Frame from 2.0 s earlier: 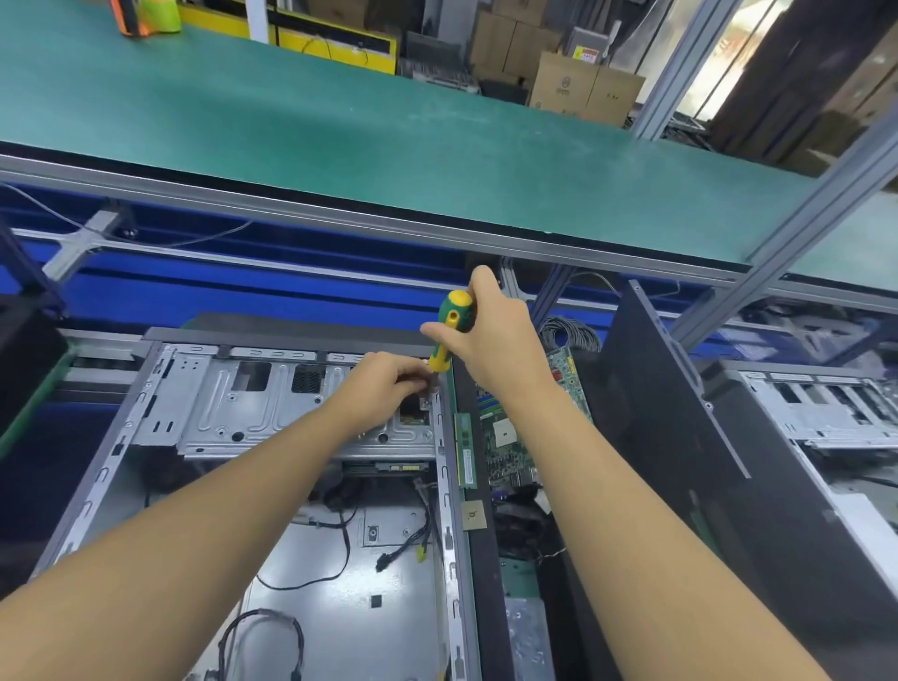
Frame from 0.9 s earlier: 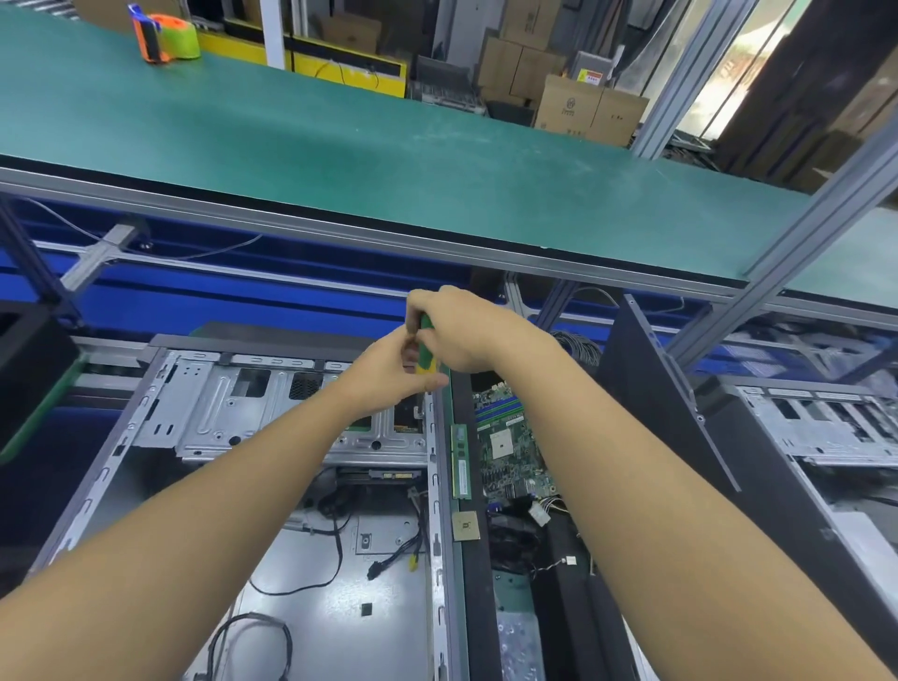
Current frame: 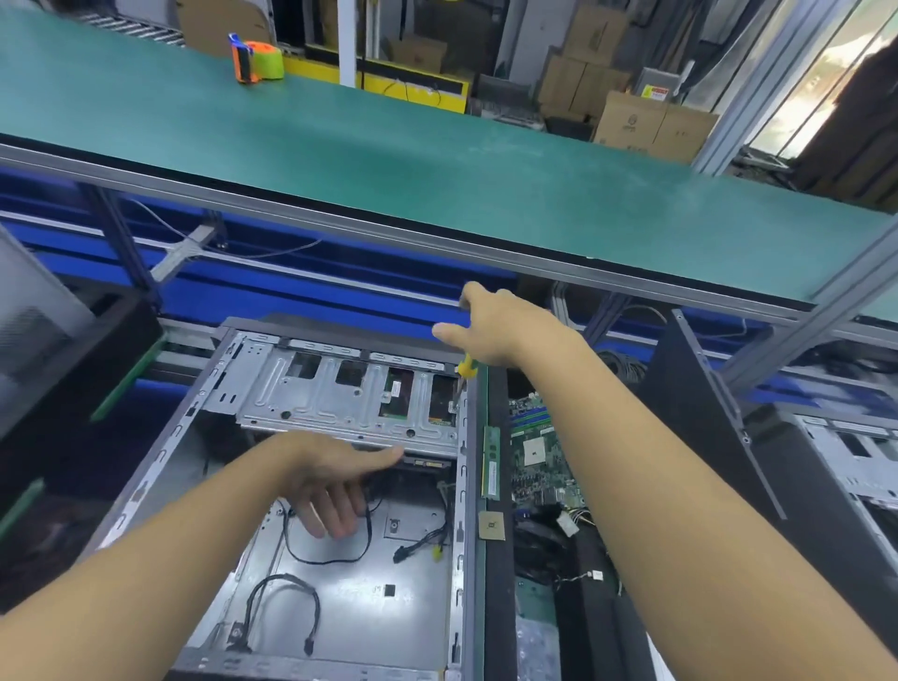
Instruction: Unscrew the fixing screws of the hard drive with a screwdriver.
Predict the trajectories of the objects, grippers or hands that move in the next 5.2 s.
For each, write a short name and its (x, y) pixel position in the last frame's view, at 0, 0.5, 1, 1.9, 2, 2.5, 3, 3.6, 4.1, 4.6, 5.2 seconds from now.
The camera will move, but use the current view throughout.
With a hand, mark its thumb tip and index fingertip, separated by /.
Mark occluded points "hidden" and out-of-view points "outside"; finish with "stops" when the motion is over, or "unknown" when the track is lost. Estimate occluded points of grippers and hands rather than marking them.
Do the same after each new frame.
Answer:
green and yellow screwdriver: (466, 366) (468, 364) (469, 368) (472, 366) (471, 365) (456, 362) (356, 385) (339, 369) (481, 332) (480, 337) (474, 342)
hard drive with green circuit board: (414, 425) (415, 426) (412, 426) (406, 425) (406, 425) (403, 426) (405, 427) (397, 450) (405, 425) stops
left hand: (406, 449)/(358, 510) (417, 435)/(415, 431) (419, 436)/(416, 431) stops
right hand: (446, 324)/(463, 311) (465, 335)/(465, 322) (451, 327)/(480, 315) (475, 321)/(489, 314) (488, 326)/(489, 326) (455, 340)/(449, 322) (389, 376)/(403, 334) (332, 379)/(347, 363) (473, 312)/(496, 308) (476, 314)/(498, 312) (465, 323)/(486, 317)

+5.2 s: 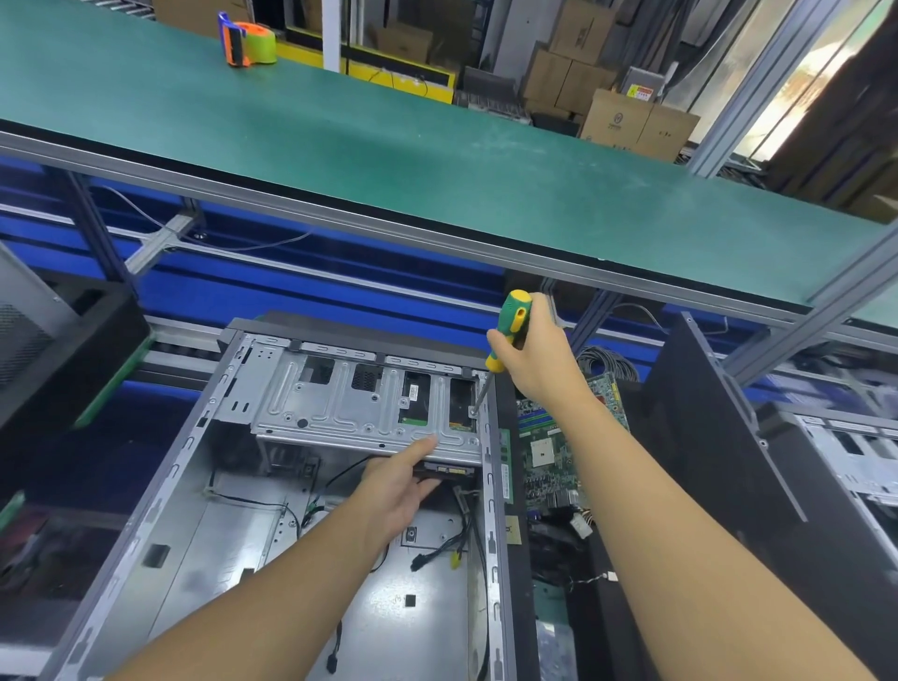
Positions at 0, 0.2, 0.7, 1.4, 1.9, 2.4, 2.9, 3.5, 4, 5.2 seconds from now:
green and yellow screwdriver: (501, 347) (502, 348) (495, 362) (501, 365) (502, 365) (498, 367) (497, 368) (492, 364) (491, 368) (516, 357)
left hand: (441, 443)/(437, 443) (441, 442)/(437, 443) (441, 442)/(438, 443) (441, 442)/(436, 444) (441, 461)/(436, 452) (438, 472)/(429, 461) (439, 471)/(437, 464) (444, 469)/(423, 467) (441, 444)/(441, 447) (474, 431)/(463, 383)
right hand: (491, 328)/(514, 322) (486, 326)/(520, 318) (477, 340)/(487, 348) (503, 317)/(504, 323) (511, 346)/(497, 333) (489, 339)/(497, 330) (488, 316)/(508, 325) (502, 348)/(484, 330) (490, 338)/(483, 329) (525, 321)/(523, 316)

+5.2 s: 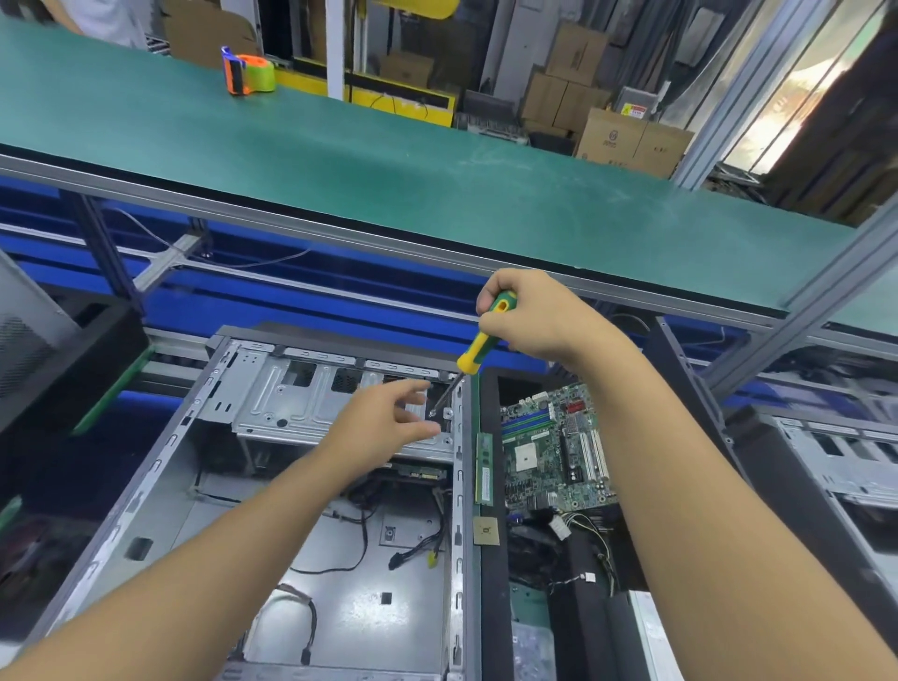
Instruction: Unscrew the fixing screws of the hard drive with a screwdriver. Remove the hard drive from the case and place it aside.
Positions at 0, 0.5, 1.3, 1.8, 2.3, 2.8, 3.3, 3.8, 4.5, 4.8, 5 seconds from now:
green and yellow screwdriver: (474, 354) (602, 416) hidden hidden hidden (576, 506) (435, 444) (451, 449) (501, 538) (527, 546) (605, 569)
hard drive with green circuit board: (411, 442) (411, 442) (411, 442) (411, 442) (411, 442) (411, 442) (403, 433) (402, 480) (353, 552) (415, 484) (487, 483)
clear plastic screw box: (535, 657) (535, 657) (535, 657) (545, 680) outside (536, 678) stops
left hand: (441, 427)/(433, 383) (537, 476)/(527, 493) (530, 589)/(510, 568) (511, 592)/(509, 591) (529, 613)/(526, 615) (479, 448)/(491, 459) (389, 463)/(389, 463) (398, 473)/(399, 469) (328, 558)/(339, 523) (394, 500)/(405, 455) (476, 486)/(460, 463)
right hand: (482, 321)/(480, 316) (608, 382)/(617, 367) (533, 604)/(536, 615) (541, 621)/(531, 608) (568, 631)/(572, 636) (525, 434)/(527, 437) (427, 443)/(425, 437) (436, 447)/(435, 442) (438, 468)/(435, 463) (477, 422)/(467, 441) (555, 457)/(551, 470)

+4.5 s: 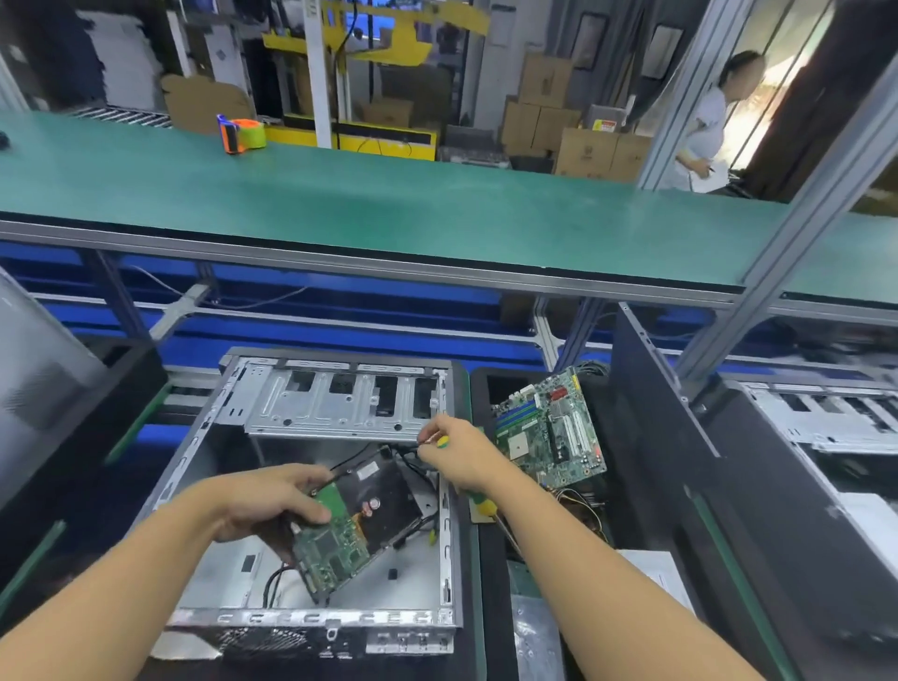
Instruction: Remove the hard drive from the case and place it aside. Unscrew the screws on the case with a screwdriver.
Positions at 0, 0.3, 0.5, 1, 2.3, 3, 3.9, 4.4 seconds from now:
green and yellow screwdriver: (484, 501) (502, 499) (573, 514) (750, 679) (576, 499) (365, 449) (329, 590) (377, 649)
hard drive with green circuit board: (354, 520) (399, 453) (462, 448) (635, 527) hidden (671, 591) stops
left hand: (331, 523)/(341, 499) (380, 462)/(391, 431) (448, 445)/(440, 437) (619, 476)/(611, 481) (538, 441)/(555, 439) (333, 463)/(349, 476) (194, 605)/(228, 583) (219, 669)/(258, 655)
right hand: (424, 445)/(422, 442) (448, 396)/(446, 418) (521, 423)/(520, 435) (682, 580)/(692, 592) (561, 463)/(558, 444) (364, 463)/(381, 454) (314, 601)/(320, 583) (361, 668)/(368, 635)

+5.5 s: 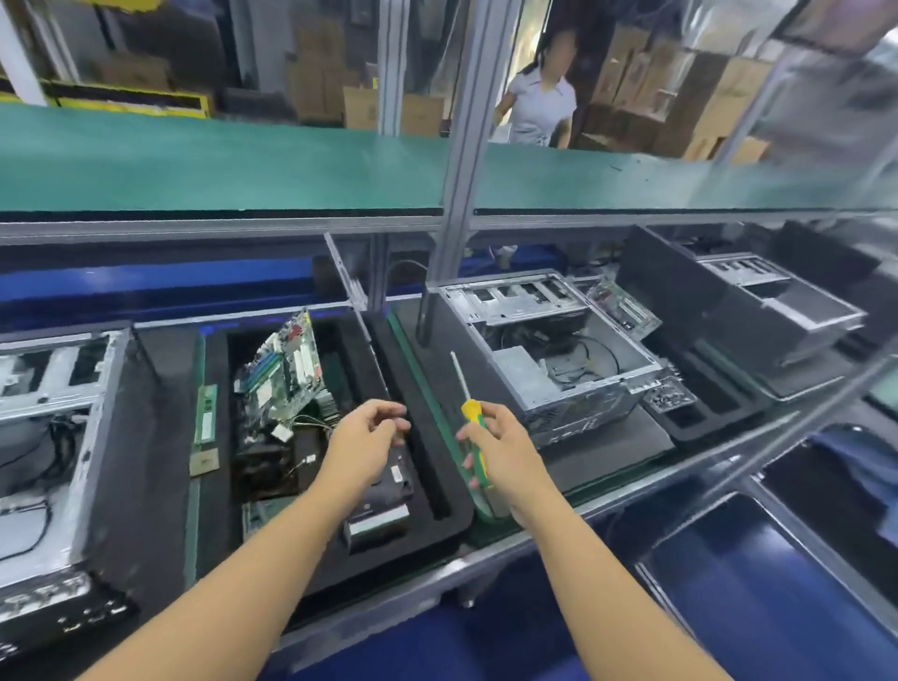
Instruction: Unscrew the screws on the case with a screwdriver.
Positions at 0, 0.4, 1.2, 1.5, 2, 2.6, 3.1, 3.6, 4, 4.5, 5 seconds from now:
green and yellow screwdriver: (474, 418) (578, 377) (610, 398) (609, 445) (603, 459) (599, 458) (592, 462) (594, 459) (596, 456) (588, 460) (596, 455)
left hand: (384, 423)/(404, 413) (494, 367)/(507, 360) (554, 411)/(557, 378) stops
right hand: (463, 431)/(463, 412) (576, 374)/(569, 367) (605, 390)/(592, 383) (598, 436)/(592, 434) (590, 439)/(578, 423) (587, 440)/(576, 423) (583, 443)/(568, 427) (585, 439)/(571, 426) (589, 441)/(565, 445) (584, 445)/(571, 447) (577, 443)/(579, 433)

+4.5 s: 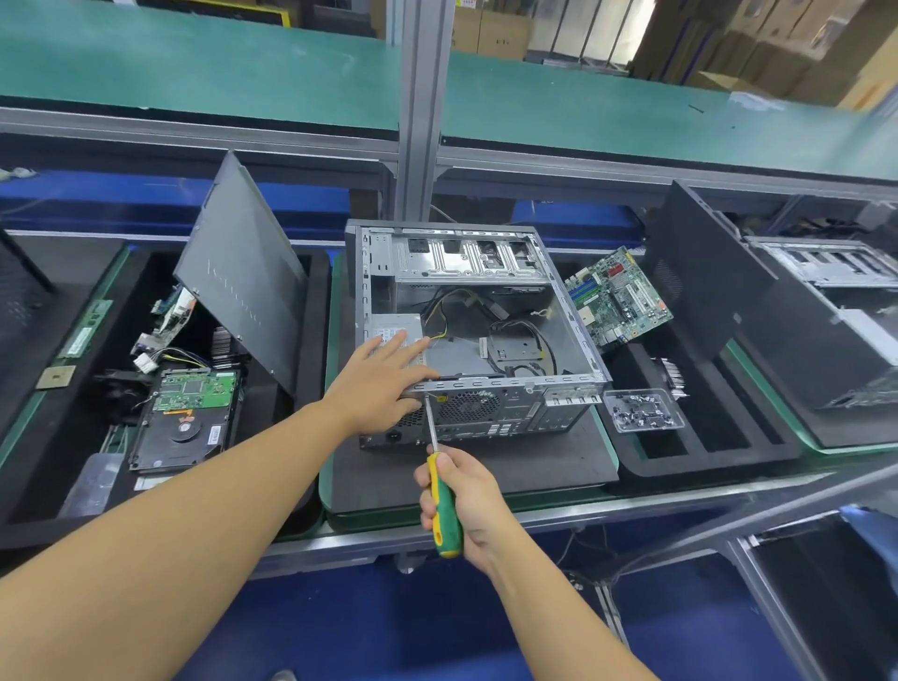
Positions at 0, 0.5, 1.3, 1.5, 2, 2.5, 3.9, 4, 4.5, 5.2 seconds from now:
left hand: (421, 400)/(440, 370) (420, 402)/(440, 365) (446, 449)/(447, 450) (458, 445)/(456, 466) (451, 460)/(459, 460) (451, 461)/(457, 459) (446, 477)/(451, 459) (440, 479)/(451, 460) (445, 478)/(454, 465) (463, 462)/(452, 478)
right hand: (436, 457)/(424, 456) (421, 454)/(437, 441) (448, 479)/(418, 502) (436, 483)/(426, 497) (466, 500)/(445, 509) (464, 505)/(438, 510) (458, 487)/(442, 496) (470, 499)/(439, 505) (478, 501)/(439, 509) (447, 510)/(451, 506)

